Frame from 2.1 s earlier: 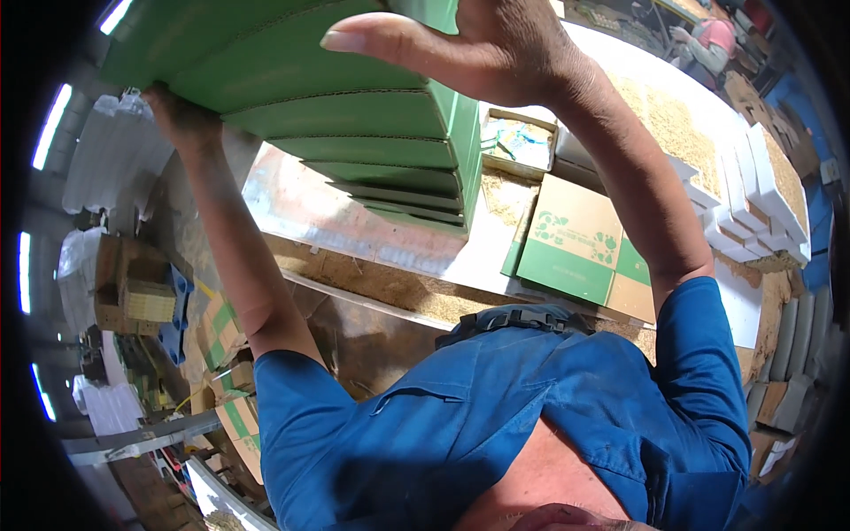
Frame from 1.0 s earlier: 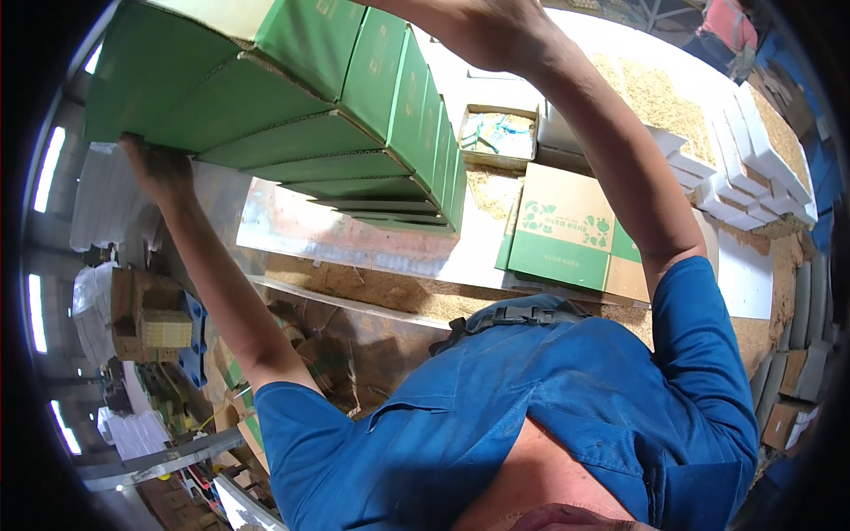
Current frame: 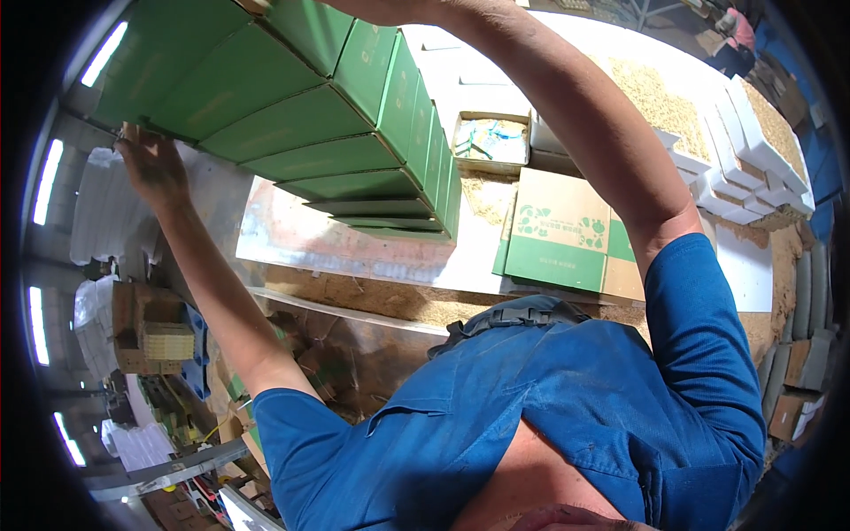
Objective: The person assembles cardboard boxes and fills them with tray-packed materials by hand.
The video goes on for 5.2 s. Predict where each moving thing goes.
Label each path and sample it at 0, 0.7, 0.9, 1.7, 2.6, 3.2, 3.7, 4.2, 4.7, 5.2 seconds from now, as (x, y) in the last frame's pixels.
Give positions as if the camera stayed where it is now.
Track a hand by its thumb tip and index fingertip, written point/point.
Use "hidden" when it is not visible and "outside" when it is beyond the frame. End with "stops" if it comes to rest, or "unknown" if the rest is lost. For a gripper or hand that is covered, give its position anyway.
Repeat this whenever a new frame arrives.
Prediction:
green and brown printed cardboard box: (582, 236) (582, 236) (582, 236) (594, 239) (618, 255) (613, 248) (617, 243) (602, 229) (588, 222) (589, 233)
left hand: (115, 150)/(139, 108) (151, 217)/(168, 174) (358, 267)/(373, 267) (514, 271)/(508, 259) (548, 246)/(549, 248) (551, 238)/(551, 233) (550, 243)/(547, 221) (593, 248)/(569, 195) (564, 231)/(538, 171) (563, 226)/(538, 171)
right hand: outside (559, 45)/(560, 6) (645, 221)/(657, 211) (661, 245)/(669, 235) (700, 195)/(714, 182) (696, 200)/(697, 196) (693, 212)/(693, 194) (636, 189)/(659, 169) (629, 209)/(633, 193) (632, 237)/(625, 237)

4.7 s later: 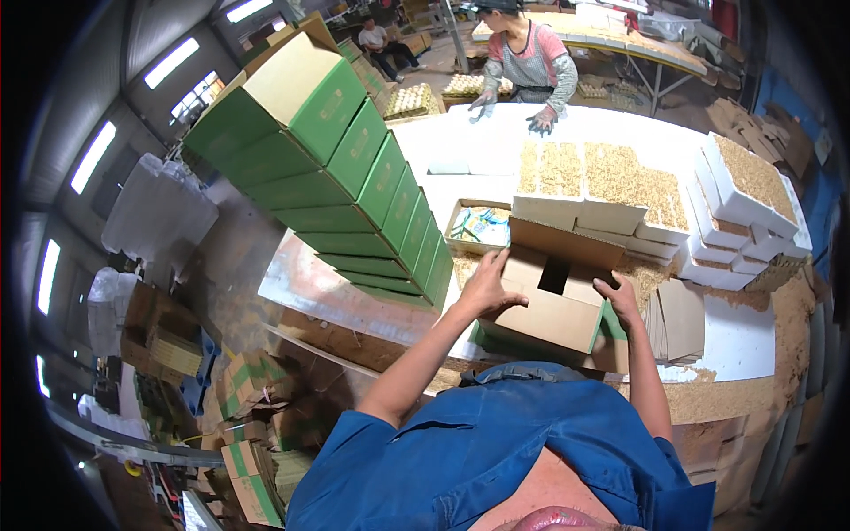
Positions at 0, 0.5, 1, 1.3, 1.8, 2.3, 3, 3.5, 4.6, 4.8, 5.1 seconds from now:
green and brown printed cardboard box: (551, 295) (546, 302) (550, 297) (549, 319) (538, 306) (553, 311) (558, 312) (558, 309) (556, 349) (557, 347) (551, 351)
white foam tray filled with husks: (615, 179) (615, 179) (615, 179) (615, 179) (615, 179) (615, 179) (622, 188) (648, 234) (569, 294) (569, 289) (562, 303)
left hand: (526, 302)/(506, 249) (526, 298)/(508, 250) (515, 282)/(511, 254) (488, 256)/(491, 278) (493, 275)/(503, 290) (507, 314)/(507, 300) (511, 317)/(508, 299) (515, 312)/(513, 293) (513, 291)/(521, 294) (511, 292)/(519, 293) (512, 294)/(515, 290)
right hand: (596, 283)/(604, 269) (589, 306)/(583, 306) (584, 334)/(603, 309) (601, 317)/(622, 282) (587, 265)/(594, 270) (602, 238)/(613, 244) (643, 207)/(646, 217) (686, 257)/(677, 252) (617, 250)/(616, 256) (615, 242)/(615, 250) (612, 268)/(622, 276)

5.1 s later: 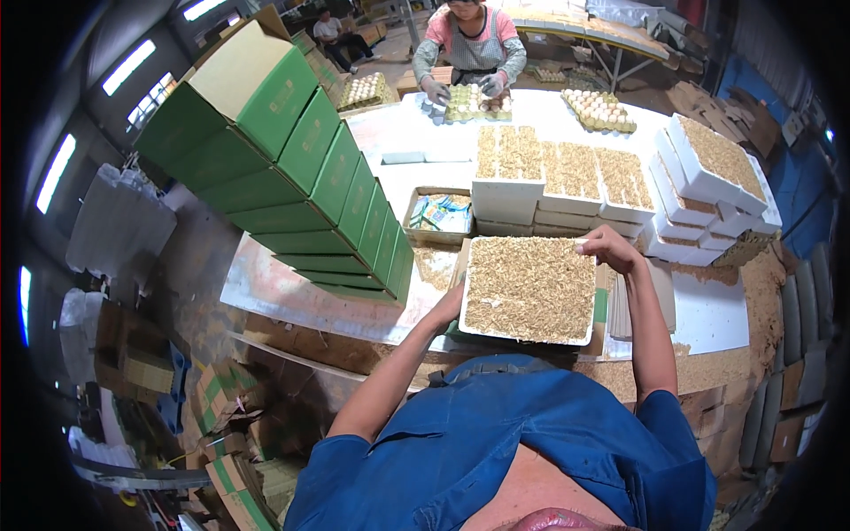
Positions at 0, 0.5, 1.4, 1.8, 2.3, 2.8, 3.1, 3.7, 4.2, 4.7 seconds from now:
green and brown printed cardboard box: (521, 337) (520, 346) (515, 337) (527, 291) stops
plain cardboard sheet: (663, 299) (663, 299) (663, 299) (663, 299) (663, 299) (663, 299) (655, 285) (679, 226) (521, 245) (517, 263)
left hand: (476, 282)/(478, 278) (471, 277)/(481, 280) (462, 278)/(469, 283) (514, 322)/(527, 275) (516, 329)/(530, 288) (521, 338)/(535, 293) (524, 334)/(536, 291) (445, 229)/(445, 223) (436, 217)/(440, 210) (423, 211)/(423, 208)
right hand: (578, 250)/(588, 258) (576, 259)/(584, 263) (555, 250)/(551, 246) (550, 256)/(545, 251) (543, 269)/(545, 262) (631, 323)/(659, 309) (639, 316)/(650, 308) (723, 259)/(725, 252) (564, 246)/(571, 251) (541, 273)/(539, 263)

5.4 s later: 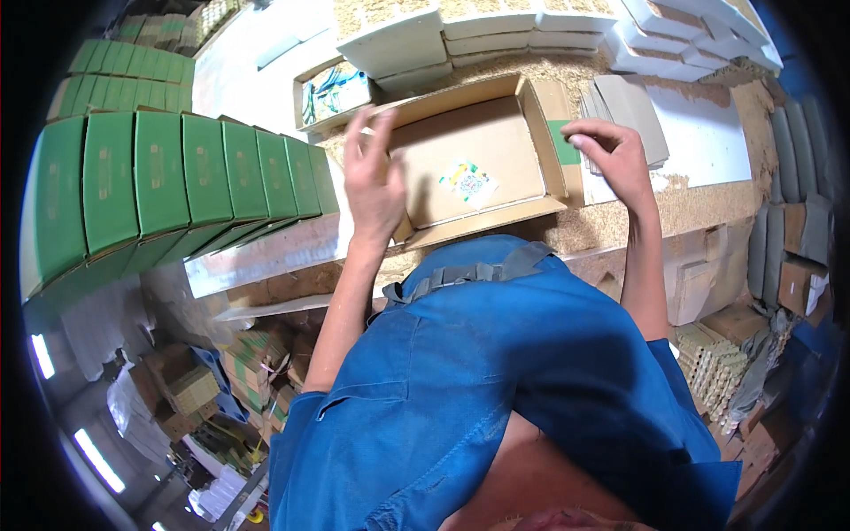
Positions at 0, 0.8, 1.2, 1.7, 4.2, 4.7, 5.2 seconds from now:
stack of green cardboard boxes: (173, 192) (173, 192) (173, 192) (173, 192) (220, 97) (154, 152) (116, 169)
left hand: (397, 150)/(392, 113) (438, 193)/(406, 151) (408, 197)/(398, 159) unknown
right hand: (575, 140)/(566, 133) (520, 146)/(530, 121) (561, 163)/(548, 155) unknown

